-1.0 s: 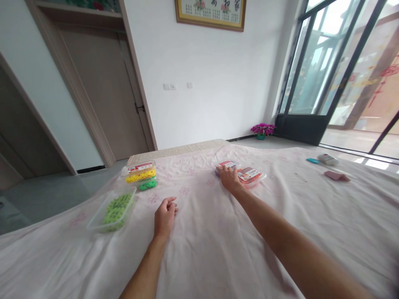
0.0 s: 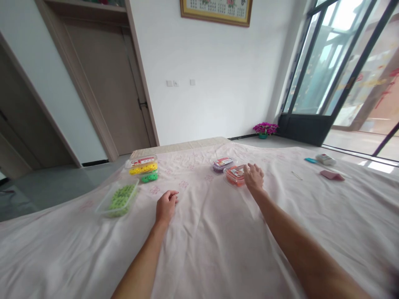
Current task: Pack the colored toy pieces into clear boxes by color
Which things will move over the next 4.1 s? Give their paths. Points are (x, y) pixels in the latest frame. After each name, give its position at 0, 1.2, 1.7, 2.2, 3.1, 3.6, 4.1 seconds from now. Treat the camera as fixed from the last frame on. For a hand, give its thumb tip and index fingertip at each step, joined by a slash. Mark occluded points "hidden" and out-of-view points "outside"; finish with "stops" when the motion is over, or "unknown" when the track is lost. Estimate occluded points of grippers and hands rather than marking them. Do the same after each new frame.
clear box of yellow pieces: (143, 166) (143, 166) (147, 165) (185, 172) (215, 184) stops
clear box of dark green pieces: (149, 177) (149, 177) (149, 177) (149, 177) (149, 177) (149, 177) (153, 168)
right hand: (248, 168)/(247, 164) (223, 189)/(219, 189) (226, 187)/(221, 185) (254, 178)/(253, 173) (251, 179)/(250, 174) stops

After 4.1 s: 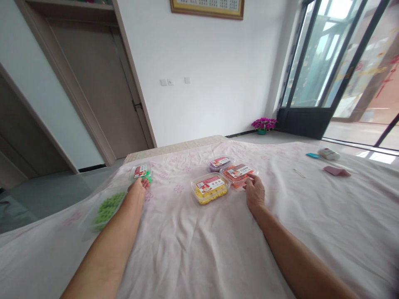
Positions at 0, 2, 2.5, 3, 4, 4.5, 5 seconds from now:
clear box of dark green pieces: (142, 174) (197, 173) stops
clear box of light green pieces: (108, 210) (108, 212) (169, 195) (180, 193) stops
left hand: (143, 176)/(143, 176) (126, 203)/(111, 199) (179, 190)/(167, 182) (178, 185)/(171, 181) (123, 227)/(123, 216) unknown
right hand: (249, 180)/(248, 174) (246, 179)/(246, 174) (246, 179)/(245, 174) (247, 179)/(245, 174) (253, 185)/(254, 176) (313, 204)/(318, 203) (292, 194)/(282, 188)

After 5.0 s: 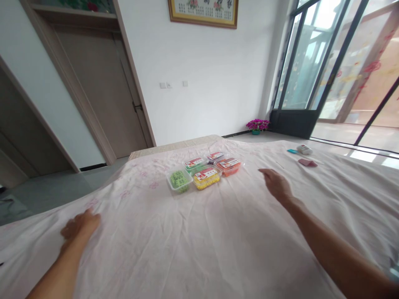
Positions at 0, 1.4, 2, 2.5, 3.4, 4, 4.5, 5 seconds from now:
clear box of light green pieces: (179, 180) (179, 180) (179, 180) (179, 180) (179, 180) (179, 180) (167, 185) (169, 185)
right hand: (266, 177)/(259, 173) (191, 209)/(185, 211) (190, 208)/(185, 211) (190, 208)/(185, 211) (189, 208)/(185, 211) (186, 193)/(177, 183) (168, 196)/(164, 189) (184, 169)/(183, 163)

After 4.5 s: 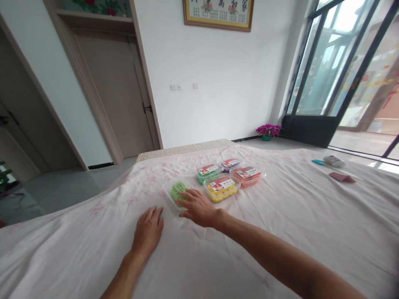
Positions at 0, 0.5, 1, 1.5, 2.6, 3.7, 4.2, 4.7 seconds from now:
clear box of yellow pieces: (221, 188) (221, 188) (221, 188) (221, 188) (221, 188) (215, 186) (214, 184) (211, 182)
clear box of dark green pieces: (208, 173) (209, 171) (199, 176) (202, 174) (200, 172) stops
clear box of light green pieces: (178, 195) (180, 195) (180, 195) (180, 195) (180, 195) (180, 195) (180, 195) (188, 188)
left hand: (160, 218)/(161, 209) (160, 217)/(162, 208) (160, 215)/(163, 207) (160, 215)/(162, 207) (160, 215)/(163, 207) (161, 215)/(163, 207) (174, 205)/(172, 197) (182, 196)/(184, 189)
right hand: (182, 211)/(177, 201) (197, 177)/(196, 169) (198, 179)/(190, 174) (193, 176)/(193, 173) (206, 176)/(206, 172) (233, 191)/(217, 188) (223, 188)/(216, 181) (226, 187)/(213, 180)

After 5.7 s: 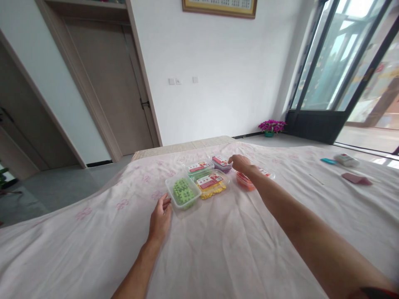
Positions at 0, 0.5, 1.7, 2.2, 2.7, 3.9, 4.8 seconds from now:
clear box of orange pieces: (253, 179) (253, 179) (252, 181) (245, 179) (245, 175) (240, 174) (240, 174)
left hand: (171, 204)/(168, 195) (172, 205)/(173, 198) (173, 206)/(174, 200) (173, 206)/(174, 201) (173, 207)/(174, 201) (172, 209)/(174, 202) (105, 235)/(105, 226)
right hand: (233, 165)/(228, 163) (231, 165)/(229, 164) (246, 182)/(242, 180) (244, 185)/(242, 183) (265, 181)/(252, 173) (264, 191)/(262, 179) (261, 201)/(253, 193)

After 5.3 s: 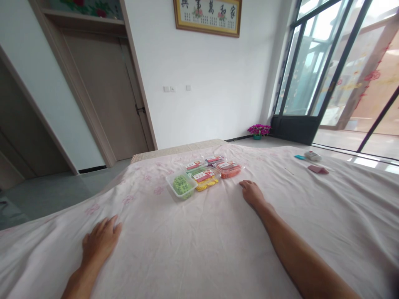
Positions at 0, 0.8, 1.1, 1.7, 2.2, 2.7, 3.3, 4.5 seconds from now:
left hand: (118, 225)/(116, 217) (163, 216)/(154, 195) (184, 202)/(172, 183) (181, 199)/(174, 182) (181, 199)/(174, 183) (180, 199)/(174, 183) (180, 199)/(174, 182) (180, 196)/(167, 181)
right hand: (246, 190)/(239, 184) (218, 182)/(214, 174) (217, 180)/(213, 176) (225, 174)/(221, 170) (225, 170)/(223, 172) (214, 164)/(211, 164) (214, 159)/(218, 163) (207, 194)/(198, 192)

